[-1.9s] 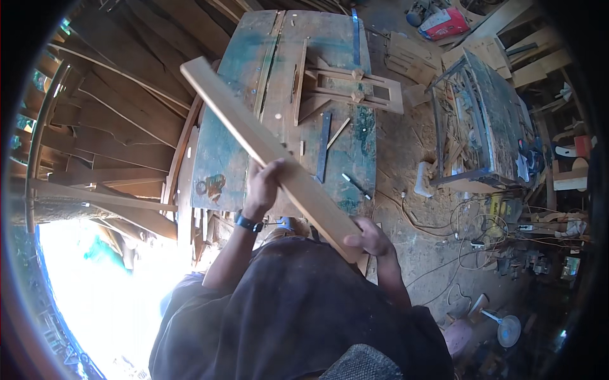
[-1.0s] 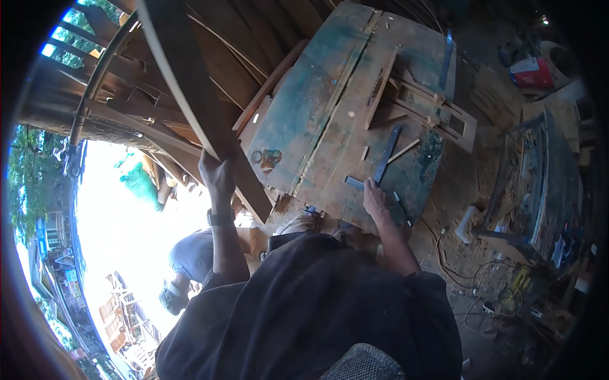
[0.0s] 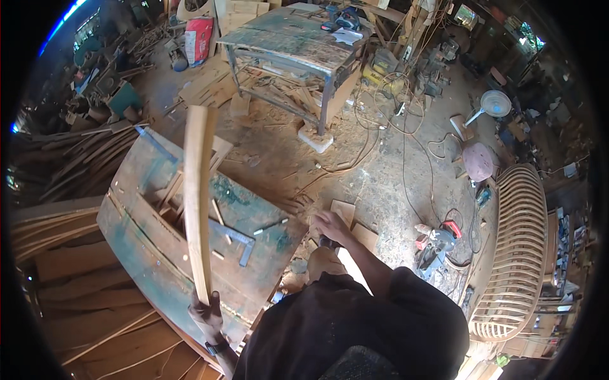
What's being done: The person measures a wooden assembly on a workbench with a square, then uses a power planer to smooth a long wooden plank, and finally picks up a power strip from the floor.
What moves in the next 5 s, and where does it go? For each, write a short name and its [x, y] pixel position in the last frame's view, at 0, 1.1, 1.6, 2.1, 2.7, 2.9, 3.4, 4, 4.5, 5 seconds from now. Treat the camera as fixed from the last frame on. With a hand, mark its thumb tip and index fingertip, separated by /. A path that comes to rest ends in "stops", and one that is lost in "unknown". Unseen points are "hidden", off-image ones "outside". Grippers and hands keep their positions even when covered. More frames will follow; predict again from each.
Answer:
long curved wooden plank: [197, 218] [303, 89] [309, 62] [301, 65] [312, 59] [311, 58] [313, 55] [313, 56] [309, 58] [308, 54]
blue electric planer: [347, 19] [347, 19] [347, 19] [347, 19] [347, 19] [345, 22] [376, 27] [384, 43] [372, 64] [364, 59]
left hand: [214, 294]/[202, 285] [297, 113]/[294, 112] [304, 60]/[299, 66] [297, 60]/[294, 63] [313, 68]/[297, 69] [314, 69]/[301, 71] [317, 66]/[306, 68] [309, 59]/[293, 58] stops
right hand: [313, 217]/[312, 218] [403, 219]/[402, 224] [415, 157]/[414, 161] [395, 102]/[393, 105] [347, 19]/[350, 19] [340, 19]/[340, 22] [380, 28]/[379, 30] [390, 44]/[391, 48] [380, 63]/[381, 69] [370, 58]/[371, 64]

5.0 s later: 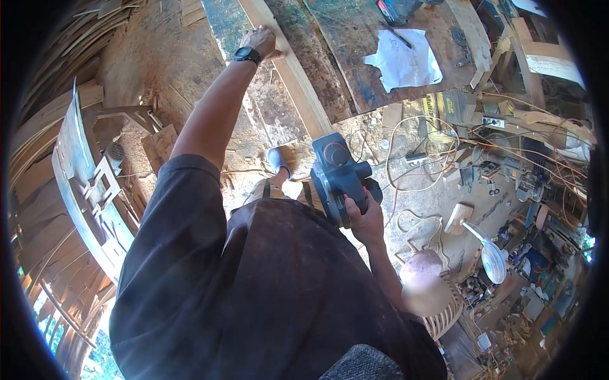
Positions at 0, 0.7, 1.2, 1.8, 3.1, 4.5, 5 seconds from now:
long curved wooden plank: [285, 59] [286, 62] [263, 45] [299, 93] [287, 72] [286, 69] [276, 48]
blue electric planer: [343, 180] [322, 131] [290, 85] [270, 48] [345, 202] [329, 154] [301, 96]
left hand: [283, 56]/[267, 36] [284, 55]/[270, 42] [286, 144]/[291, 148] [331, 162]/[326, 161] [353, 155]/[355, 146] [288, 63]/[274, 38] [255, 92]/[258, 106]
right hand: [347, 199]/[351, 192] [324, 134]/[332, 134] [299, 71]/[307, 83] [266, 22]/[278, 45] [352, 220]/[355, 211] [338, 159]/[339, 160] [302, 78]/[310, 93]

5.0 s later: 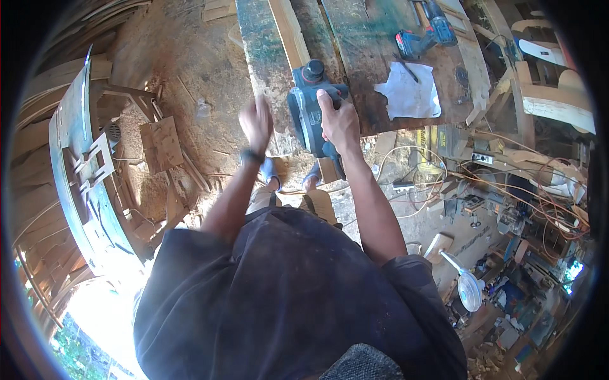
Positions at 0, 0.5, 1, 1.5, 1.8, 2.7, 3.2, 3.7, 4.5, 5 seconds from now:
long curved wooden plank: [300, 61] [302, 81] [299, 73] [311, 106] [304, 109] [302, 122] [304, 120] [307, 115] stops
blue electric planer: [316, 109] [318, 123] [310, 120] [277, 26] [271, 12] [286, 44] [273, 43] [344, 183] [365, 220] [344, 214]
left hand: [269, 99]/[269, 112] [329, 186]/[328, 181] [328, 218]/[331, 210] [326, 221]/[328, 212] [322, 219]/[323, 211] [324, 221]/[324, 214] [324, 213]/[326, 209] [285, 114]/[280, 109] [377, 200]/[373, 187] [340, 108]/[336, 96]
right hand: [320, 93]/[321, 108] [322, 106]/[324, 129] [317, 105]/[319, 123] outside/[281, 13] outside/[269, 2] [274, 20]/[279, 40] [267, 13]/[275, 34] [352, 189]/[355, 184] [356, 238]/[367, 227] [351, 233]/[353, 227]

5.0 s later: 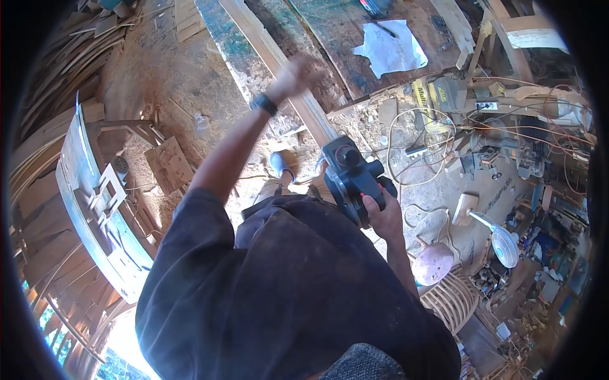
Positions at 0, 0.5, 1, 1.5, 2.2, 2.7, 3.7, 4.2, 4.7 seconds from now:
long curved wooden plank: [284, 74] [282, 71] [274, 61] [268, 56] [271, 50] [301, 94] [315, 115] [299, 89] [298, 91]
blue electric planer: [354, 180] [346, 173] [331, 145] [294, 95] [288, 83] [264, 49] [271, 67] [235, 25] [250, 35]
left hand: [324, 78]/[318, 69] [269, 55]/[255, 37] [269, 57]/[256, 46] [266, 46]/[256, 39] [320, 136]/[314, 141] [321, 137]/[316, 148] [348, 177]/[345, 184] [345, 184]/[345, 183] [341, 176]/[341, 176]
right hand: [364, 198]/[367, 193] [354, 188]/[357, 187] [338, 154]/[344, 153] [293, 80]/[303, 91] [289, 63]/[303, 89] [257, 24]/[273, 46] [268, 45]/[281, 69] outside/[234, 15] [249, 16]/[259, 27]

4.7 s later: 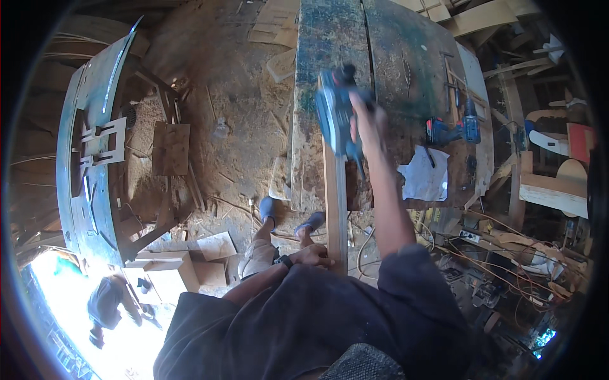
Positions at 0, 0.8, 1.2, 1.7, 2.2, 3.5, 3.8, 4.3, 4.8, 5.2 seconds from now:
long curved wooden plank: [335, 171] [338, 158] [328, 141] [325, 139] [319, 139] [328, 144] [317, 112] [326, 111] [325, 143] [327, 179]
blue electric planer: [342, 112] [383, 282] [382, 270] [371, 263] [339, 265] [334, 214] [324, 174] [332, 169] [329, 202] [328, 134]
left hand: [331, 261]/[328, 258] [334, 219]/[341, 222] [321, 183]/[336, 190] [317, 167]/[309, 165] [321, 119]/[319, 90] [326, 126]/[321, 104] [317, 105]/[313, 99] [325, 221]/[328, 215] [315, 258]/[317, 253] [322, 255]/[323, 250]
right hand: [354, 97]/[352, 109] [403, 279]/[395, 286] [398, 264]/[391, 271] [384, 268]/[375, 272] [342, 282]/[341, 275] [343, 217]/[338, 219] [337, 160]/[333, 170] [343, 150]/[335, 157] [339, 194]/[335, 199] [338, 107]/[332, 133]

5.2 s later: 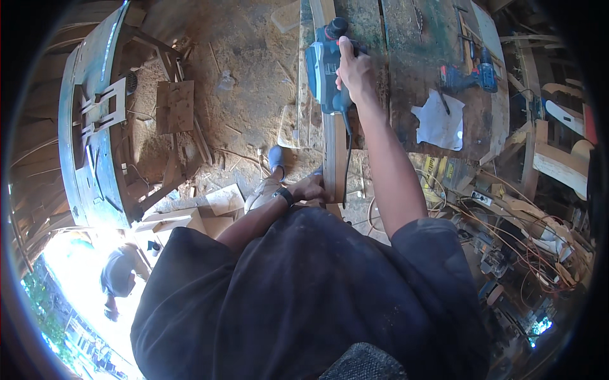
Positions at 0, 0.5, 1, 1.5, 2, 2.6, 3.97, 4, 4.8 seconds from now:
long curved wooden plank: [334, 119] [331, 119] [331, 86] [333, 79] [331, 84] [328, 101] [328, 88] [329, 88] [326, 57]
blue electric planer: [332, 68] [330, 68] [327, 26] outside [386, 94] [343, 221] [335, 182] [336, 180] [331, 115]
left hand: [331, 199]/[332, 195] [332, 132]/[305, 103] [335, 138]/[319, 108] [334, 137]/[320, 109] [324, 124]/[319, 108] [324, 69]/[321, 40] [327, 71]/[320, 52] [328, 71]/[321, 52] [317, 62]/[321, 49]
right hand: [341, 41]/[337, 67] [342, 40]/[337, 70] outside/[335, 21] outside [402, 79]/[394, 89] [349, 242]/[346, 238] [343, 196]/[340, 194] [343, 193]/[340, 192] [345, 102]/[340, 117]

